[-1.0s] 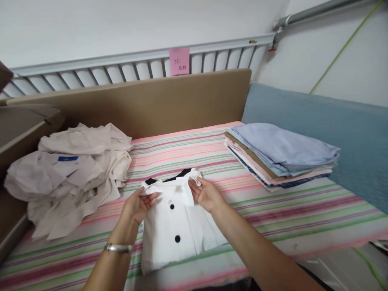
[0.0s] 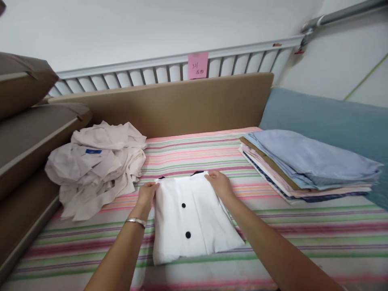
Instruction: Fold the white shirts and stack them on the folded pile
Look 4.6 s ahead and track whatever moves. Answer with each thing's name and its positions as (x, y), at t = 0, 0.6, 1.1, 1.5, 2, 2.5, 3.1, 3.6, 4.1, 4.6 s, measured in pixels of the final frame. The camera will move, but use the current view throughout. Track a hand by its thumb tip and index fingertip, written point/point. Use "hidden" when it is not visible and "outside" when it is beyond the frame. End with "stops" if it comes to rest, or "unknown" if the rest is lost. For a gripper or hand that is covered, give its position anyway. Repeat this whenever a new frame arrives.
white shirt with black collar and buttons: (190, 217) (189, 215) (190, 215) (188, 216) (189, 215) (190, 214) (187, 211) (187, 212) (180, 228) (161, 234)
left hand: (160, 184)/(156, 186) (160, 180)/(159, 180) (158, 177)/(154, 179) (156, 189)/(156, 194) (155, 186)/(154, 190) (161, 193)/(160, 187) (177, 213)/(174, 197) (134, 274)/(137, 251) outside/(143, 266) outside/(91, 269)
right hand: (206, 175)/(207, 176) (208, 170)/(207, 179) (207, 172)/(208, 176) (210, 177)/(211, 186) (212, 176)/(211, 181) (212, 183)/(211, 177) (191, 216)/(188, 200) (193, 242)/(177, 226) (171, 214)/(161, 205) (189, 199)/(178, 197)

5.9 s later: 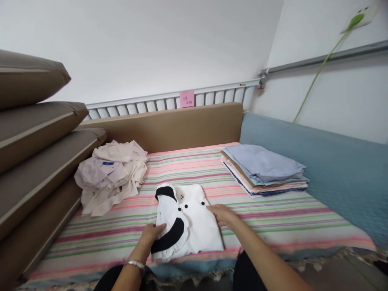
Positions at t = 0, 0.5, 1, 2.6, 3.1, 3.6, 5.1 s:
white shirt with black collar and buttons: (186, 221) (183, 225) (192, 224) (191, 232) (184, 197) (187, 210) (190, 221)
left hand: (167, 224)/(164, 228) (163, 227)/(165, 224) (168, 199)/(167, 194) (173, 225)/(172, 225) (171, 199)/(169, 199) unknown
right hand: (205, 207)/(207, 211) (198, 195)/(197, 191) (220, 216)/(219, 216) (205, 207)/(205, 206) (200, 188)/(200, 187) (210, 218)/(211, 221) (204, 188)/(204, 186)

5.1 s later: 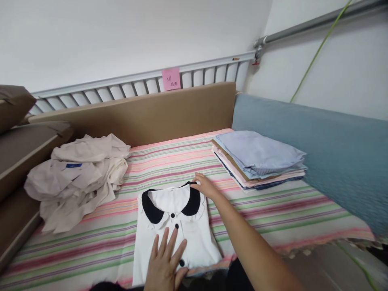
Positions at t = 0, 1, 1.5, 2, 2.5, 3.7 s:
left hand: (179, 258)/(187, 242) (136, 243)/(135, 238) (137, 243)/(136, 245) (199, 188)/(194, 189) (186, 183)/(183, 186) (214, 228)/(208, 206)
right hand: (191, 186)/(191, 183) (207, 189)/(208, 193) (201, 188)/(201, 192) (205, 189)/(203, 187) (206, 187)/(204, 188) (192, 189)/(192, 184)

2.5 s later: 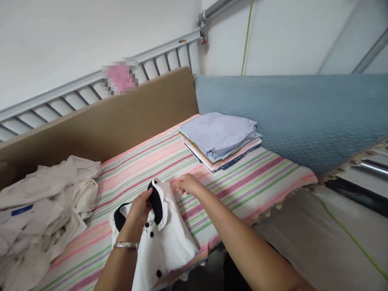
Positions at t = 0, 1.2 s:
left hand: (153, 188)/(152, 192) (188, 224)/(179, 204)
right hand: (175, 185)/(174, 187) (164, 191)/(164, 186)

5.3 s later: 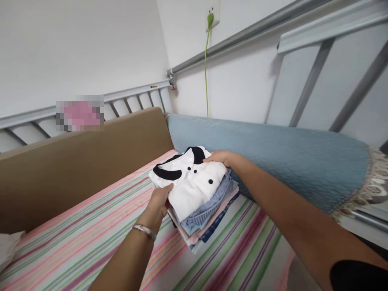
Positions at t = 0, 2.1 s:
white shirt with black collar and buttons: (190, 178) (178, 175)
left hand: (174, 185)/(173, 184) outside
right hand: (201, 164)/(202, 164) (196, 182)/(191, 183)

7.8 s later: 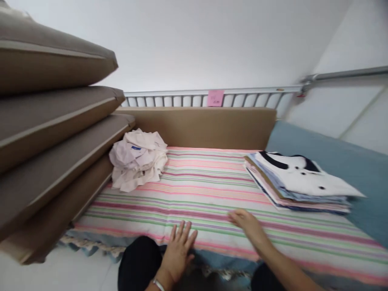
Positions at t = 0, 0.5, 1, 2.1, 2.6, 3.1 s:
left hand: (191, 253)/(198, 231) (151, 191)/(151, 182) unknown
right hand: (230, 209)/(231, 215) (230, 212)/(234, 203) (231, 211)/(234, 201) unknown

